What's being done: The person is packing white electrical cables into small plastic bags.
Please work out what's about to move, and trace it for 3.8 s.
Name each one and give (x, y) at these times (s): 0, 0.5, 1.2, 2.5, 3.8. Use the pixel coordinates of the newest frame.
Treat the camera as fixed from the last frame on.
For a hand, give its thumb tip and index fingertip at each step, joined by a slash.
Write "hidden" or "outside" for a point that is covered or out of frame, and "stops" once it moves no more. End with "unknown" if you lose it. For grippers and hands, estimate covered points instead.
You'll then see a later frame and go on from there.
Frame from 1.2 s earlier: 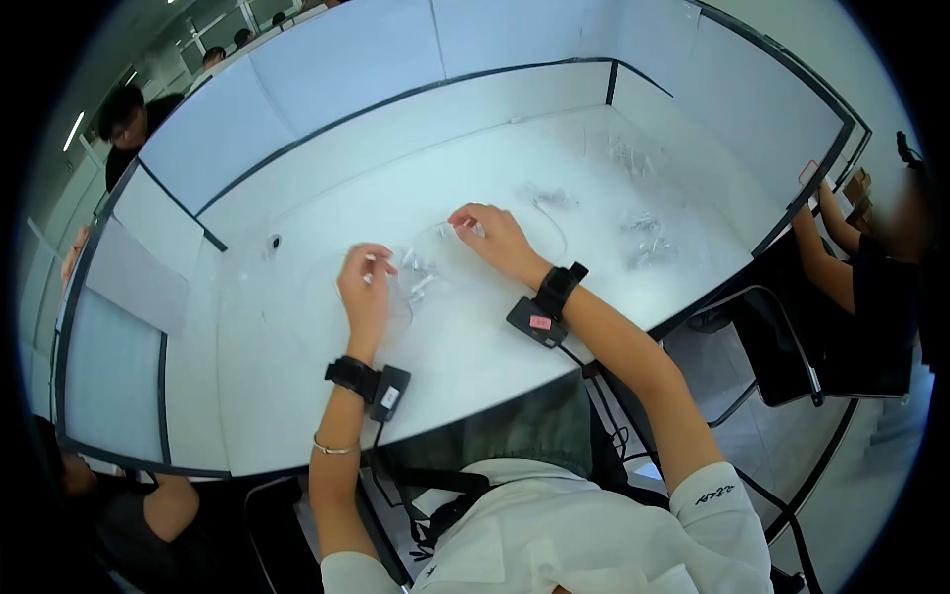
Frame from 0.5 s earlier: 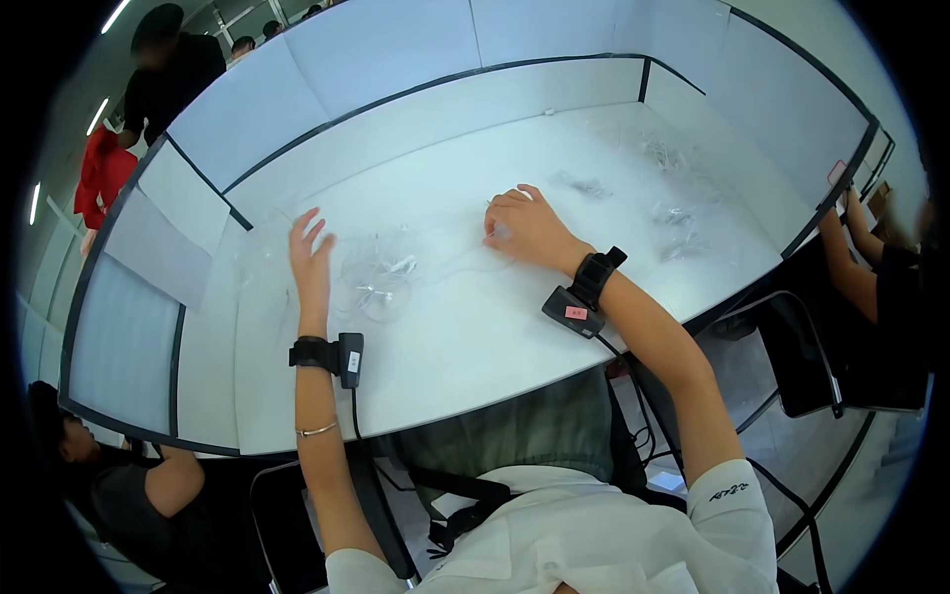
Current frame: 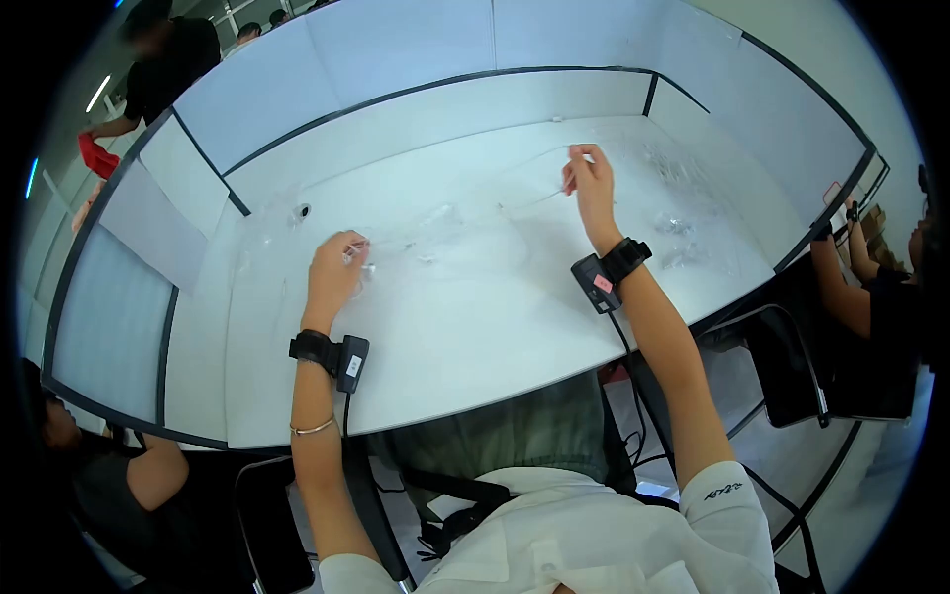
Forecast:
white earphone cable: (472, 220) (458, 214) (453, 225) (474, 239) (496, 218)
small clear plastic bag: (361, 267) (306, 263) (289, 271) (273, 280) (278, 280)
left hand: (361, 253)/(360, 245) (282, 261)/(286, 250) (259, 278)/(264, 268) (246, 292)/(249, 279) (349, 249)/(352, 236)
right hand: (573, 148)/(569, 154) (642, 141)/(635, 148) (644, 137)/(642, 148) (712, 169)/(706, 173) (621, 146)/(615, 156)

